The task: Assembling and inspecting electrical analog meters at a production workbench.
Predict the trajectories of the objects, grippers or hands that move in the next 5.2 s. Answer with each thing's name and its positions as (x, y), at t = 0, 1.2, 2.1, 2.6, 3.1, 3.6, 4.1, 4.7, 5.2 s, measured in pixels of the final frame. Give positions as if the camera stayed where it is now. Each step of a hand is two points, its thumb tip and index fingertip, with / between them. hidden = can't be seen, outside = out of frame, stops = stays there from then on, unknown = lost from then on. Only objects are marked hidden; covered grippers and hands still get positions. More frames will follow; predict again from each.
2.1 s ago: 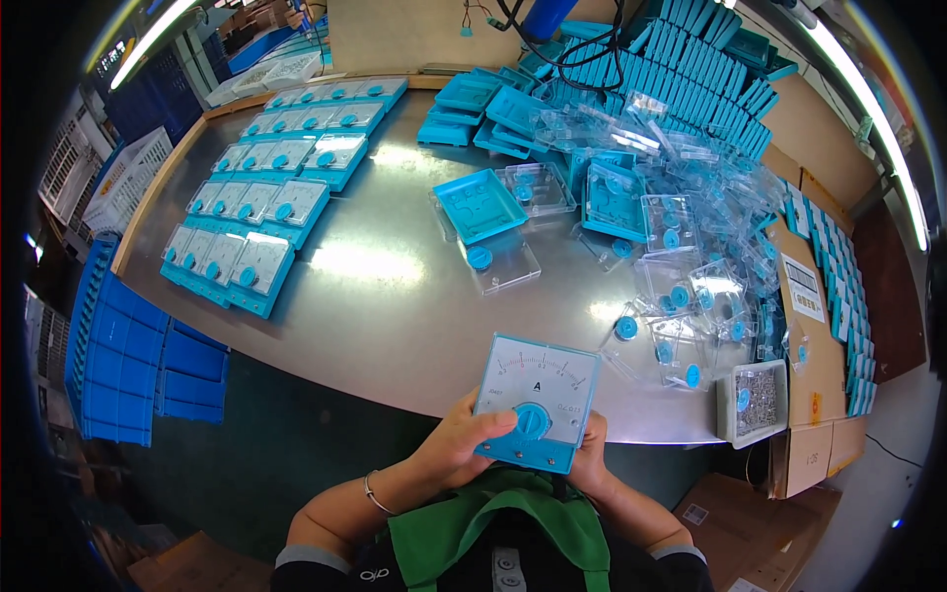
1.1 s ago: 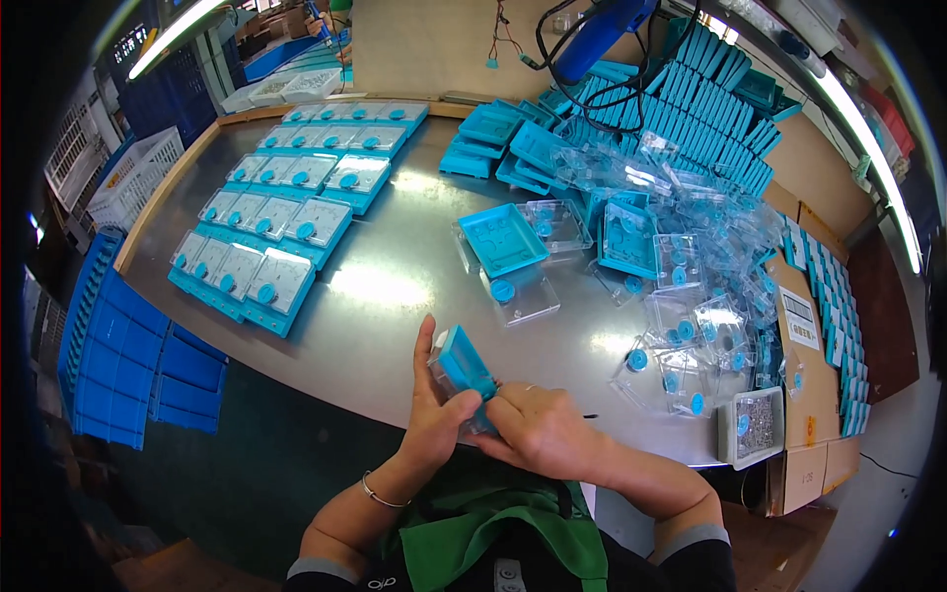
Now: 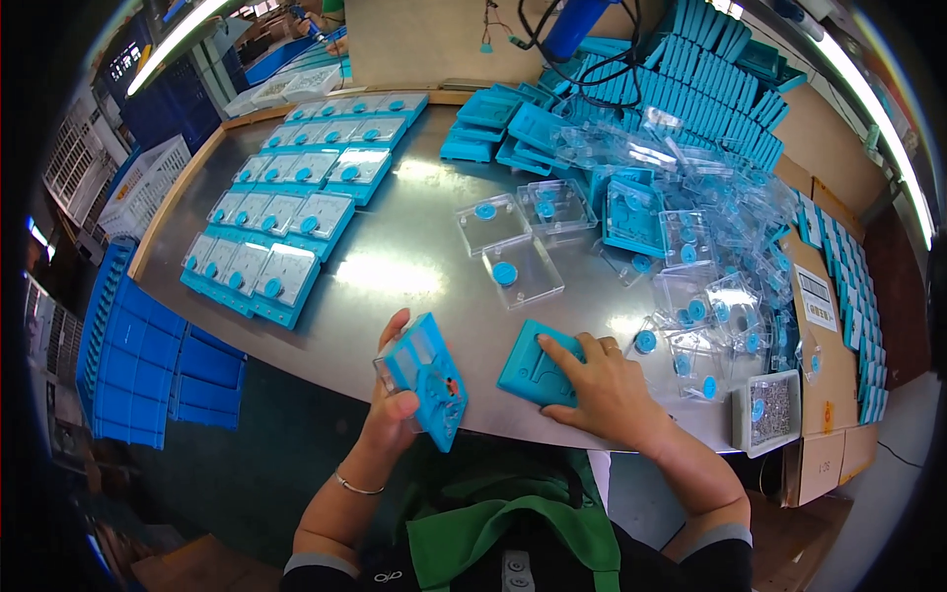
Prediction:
blue analog ammeter: (422, 380) (497, 390) (511, 377) (529, 393) (532, 400) (427, 323) (406, 164) (432, 113) (435, 112)
blue plastic back casing: (542, 364) (525, 408) (531, 363) (511, 388) (516, 396) (432, 341) (412, 176) hidden hidden
left hand: (417, 402)/(409, 312) (506, 441)/(475, 327) (518, 432)/(477, 332) (526, 433)/(509, 355) (517, 433)/(516, 360) (434, 377)/(432, 322) (402, 199)/(412, 165) (429, 137)/(444, 116) (414, 240)/(430, 198)
right hand: (554, 407)/(554, 343) (520, 469)/(546, 381) (547, 397)/(543, 349) (554, 435)/(575, 352) (549, 440)/(566, 363) (475, 371)/(475, 308) (507, 379)/(495, 344) (606, 398)/(599, 354) (831, 340)/(832, 339)

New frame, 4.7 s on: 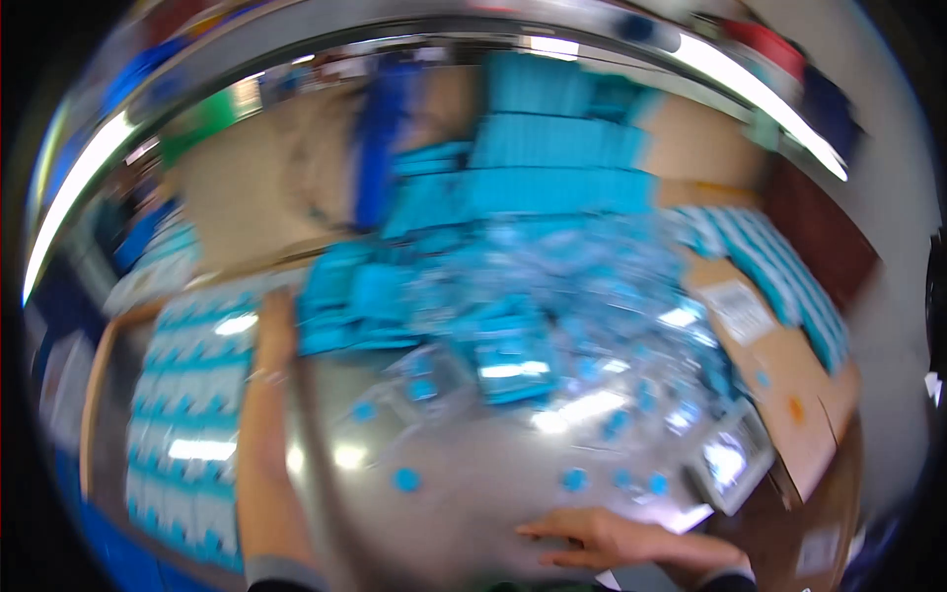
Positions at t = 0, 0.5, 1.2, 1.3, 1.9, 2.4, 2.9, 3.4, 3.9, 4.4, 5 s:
blue analog ammeter: hidden hidden (764, 283) (729, 301) (451, 553) (491, 562) (491, 562) (366, 560) (364, 567) (377, 562) (414, 571)
clear cover with blue knob: (422, 471) (422, 471) (422, 471) (422, 471) (422, 471) (422, 471) (422, 471) (426, 482) (460, 530) (456, 533) (442, 543)
thin black screwdriver: hidden hidden hidden hidden outside (533, 588) (521, 567) (544, 502) hidden hidden hidden
left hand: (287, 316)/(294, 289) (307, 452)/(303, 409) (438, 561)/(438, 539) (471, 554)/(480, 523) (453, 576)/(451, 539) (496, 583)/(488, 556) (498, 586)/(491, 563) (375, 584)/(365, 557) (374, 588)/(365, 564) (383, 582)/(375, 560) (377, 580)/(405, 564)
right hand: (549, 559)/(525, 526) (765, 334)/(765, 329) (780, 332)/(787, 309) (751, 366)/(756, 340) (543, 530)/(518, 522) (566, 525)/(552, 510) (510, 494)/(493, 483) (471, 520)/(460, 509) (491, 551)/(461, 510) (485, 558)/(462, 521) (480, 572)/(453, 526)

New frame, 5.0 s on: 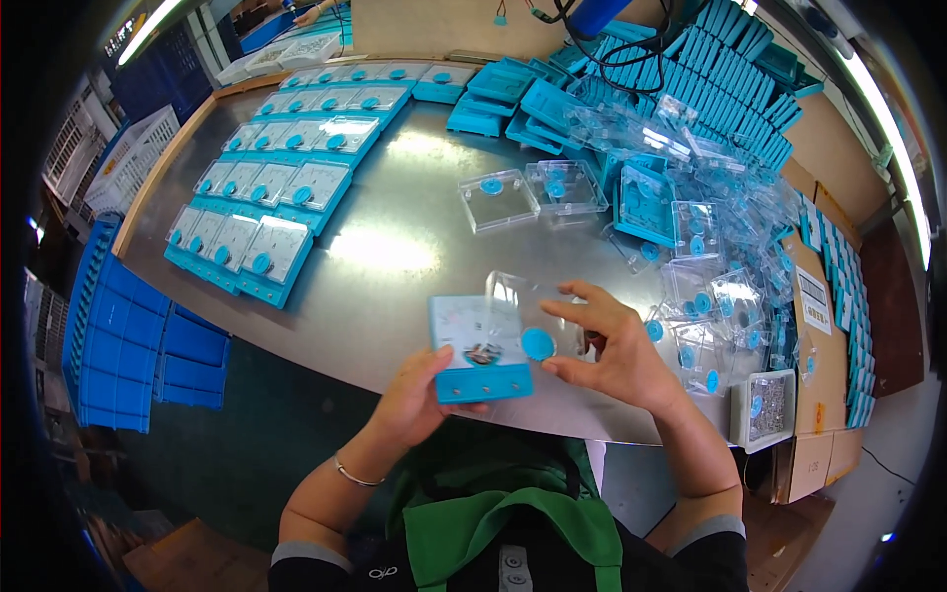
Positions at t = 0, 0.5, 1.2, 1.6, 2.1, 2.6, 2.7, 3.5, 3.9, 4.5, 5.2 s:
blue analog ammeter: (479, 349) (546, 369) (564, 371) (543, 374) (541, 387) (562, 391) (561, 390) (523, 320) (504, 358) (525, 372) (407, 357)
clear cover with blue knob: (533, 320) (541, 347) (549, 354) (541, 359) (540, 370) (555, 373) (555, 373) (499, 323) (452, 335) (450, 348) (358, 340)
blue plastic back casing: (645, 203) (645, 203) (645, 203) (645, 203) (645, 203) (645, 203) (645, 203) (645, 203) (649, 201) (600, 271) (622, 218)
blue plastic back casing: hidden hidden hidden hidden hidden hidden hidden hidden hidden (571, 287) (588, 273)
left hand: (439, 343)/(471, 341) (472, 343)/(525, 352) (524, 391)/(529, 361) (513, 405)/(528, 376) (512, 409)/(531, 387) (525, 414)/(543, 391) (524, 413)/(542, 390) (519, 364)/(461, 270) (474, 363)/(453, 283) (464, 376)/(452, 289) (388, 359)/(387, 278)
right hand: (553, 367)/(555, 303) (552, 383)/(545, 329) (563, 406)/(564, 345) (545, 399)/(532, 395) (541, 416)/(532, 409) (549, 420)/(542, 416) (549, 419)/(541, 415) (525, 373)/(551, 358) (651, 238)/(653, 230) (615, 261)/(621, 243) (660, 223)/(656, 212)

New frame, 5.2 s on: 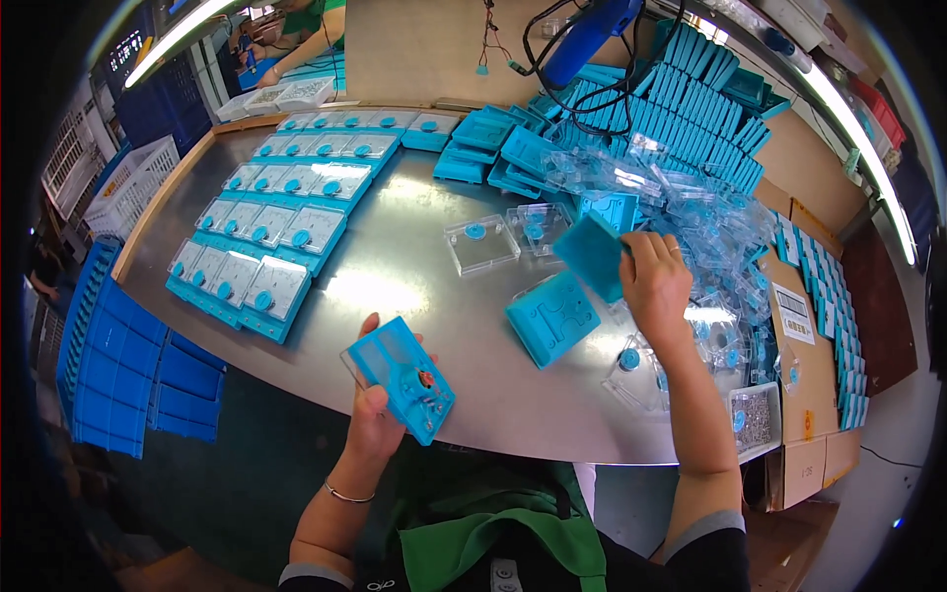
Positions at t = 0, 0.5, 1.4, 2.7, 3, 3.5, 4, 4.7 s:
blue analog ammeter: (400, 379) (363, 387) (461, 385) (415, 161) (406, 152) (412, 156) stops
clear cover with blue knob: (357, 369) (387, 376) (447, 388) (416, 156) (406, 146) (415, 150) stops
blue plastic back casing: (592, 255) (486, 359) (495, 398) (422, 172) (410, 164) hidden hidden hidden
left hand: (382, 389)/(379, 317) (347, 397)/(342, 325) (482, 445)/(454, 343) (394, 184)/(408, 162) (393, 199)/(406, 157) (476, 392)/(499, 368) (487, 393)/(516, 364) (492, 400)/(520, 371)
right hand: (628, 257)/(623, 247) (535, 372)/(510, 347) (503, 458)/(515, 370) (620, 367)/(608, 328) (775, 326)/(773, 318) (755, 248)/(755, 245) (763, 246)/(763, 236) (766, 243)/(772, 232)

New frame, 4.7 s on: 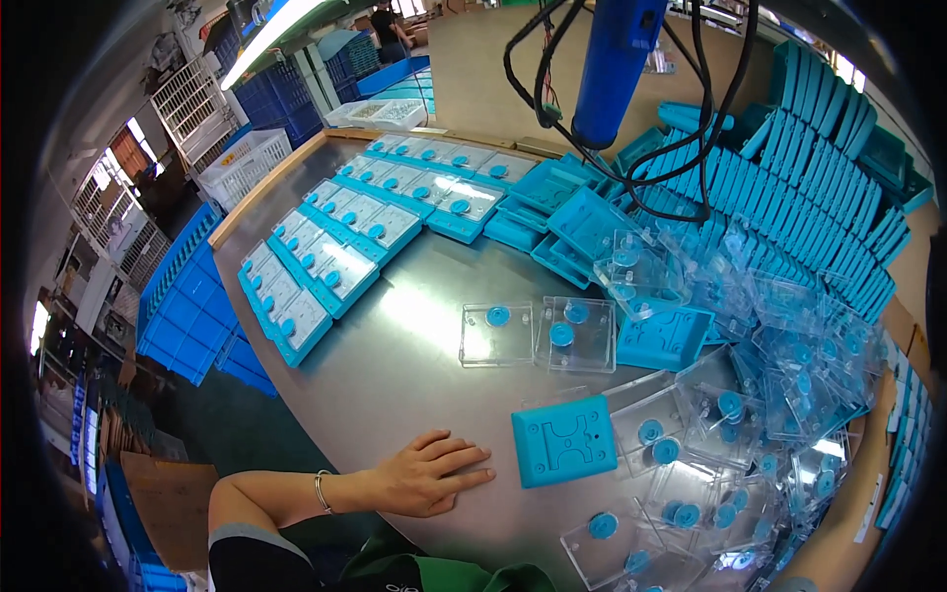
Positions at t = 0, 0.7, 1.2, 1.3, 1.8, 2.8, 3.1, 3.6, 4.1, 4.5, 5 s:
blue analog ammeter: hidden (892, 350) (889, 438) (727, 478) (465, 503) (467, 534) (473, 521) (435, 459) (369, 407) (378, 417) (416, 432)
clear cover with blue knob: (610, 551) (610, 551) (610, 551) (610, 551) hidden hidden hidden (587, 531) (443, 534) (472, 526) (485, 518)
thin black screwdriver: hidden hidden hidden hidden outside (463, 564) (481, 564) (534, 528) (589, 481) (581, 541) (572, 590)
left hand: (453, 489)/(492, 475) (453, 480)/(482, 461) (461, 506)/(492, 485) (493, 515)/(539, 504) (442, 515)/(476, 495) (454, 542)/(480, 519) (455, 538)/(473, 518) (417, 480)/(436, 456) (346, 429)/(362, 409) (360, 437)/(376, 417) (398, 448)/(415, 430)
right hand: (876, 375)/(886, 362) (882, 389)/(883, 374) (868, 498)/(888, 468) (746, 559)/(754, 539) (525, 568)/(531, 532) (529, 525)/(527, 506) (564, 526)/(567, 502) (564, 563)/(566, 554) (458, 507)/(466, 504) (474, 515)/(477, 495) (482, 549)/(505, 507)

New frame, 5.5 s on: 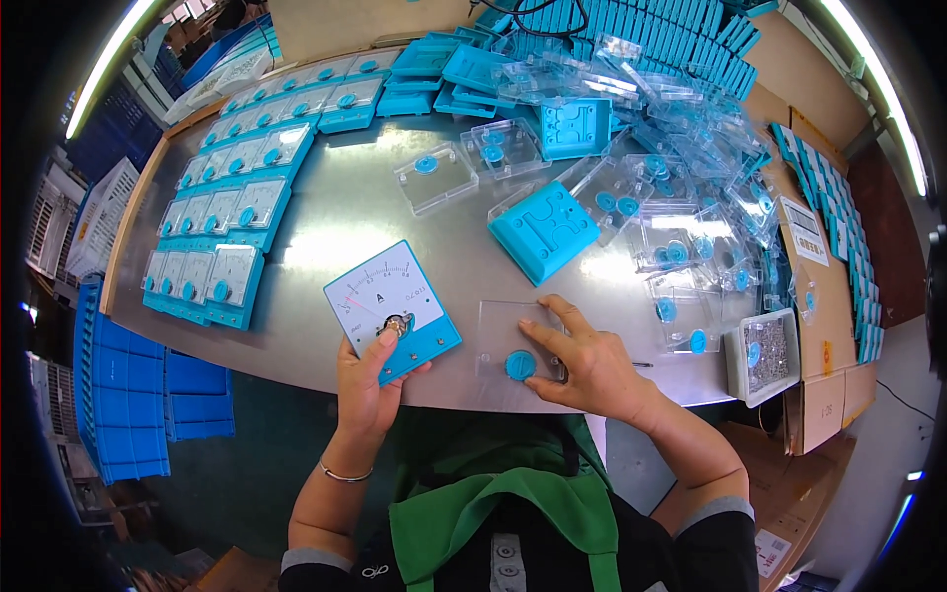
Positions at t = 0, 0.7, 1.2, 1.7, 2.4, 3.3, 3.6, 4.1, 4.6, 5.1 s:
blue analog ammeter: (392, 312) (382, 319) (403, 321) (495, 342) (487, 350) (501, 358) (515, 366) (519, 369) (515, 364) (473, 285)
clear cover with blue knob: (518, 345) (536, 334) (536, 324) (495, 321) (484, 331) (501, 343) (516, 349) (519, 354) (516, 349) (449, 284)
thin black screwdriver: (636, 364) hidden hidden hidden hidden hidden hidden hidden hidden (606, 325)
left hand: (387, 333)/(388, 312) (379, 337)/(384, 313) (378, 338)/(403, 323) (427, 330)/(482, 325) (424, 341)/(481, 336) (473, 398)/(499, 355) (484, 402)/(508, 362) (486, 408)/(510, 369) (483, 401)/(509, 364) (485, 326)/(422, 242)
right hand: (538, 381)/(530, 327) (555, 386)/(549, 328) (558, 368)/(551, 308) (518, 364)/(506, 299) (514, 382)/(492, 324) (530, 376)/(513, 378) (527, 379)/(514, 382) (522, 406)/(515, 398) (535, 388)/(523, 383) (493, 358)/(523, 342)

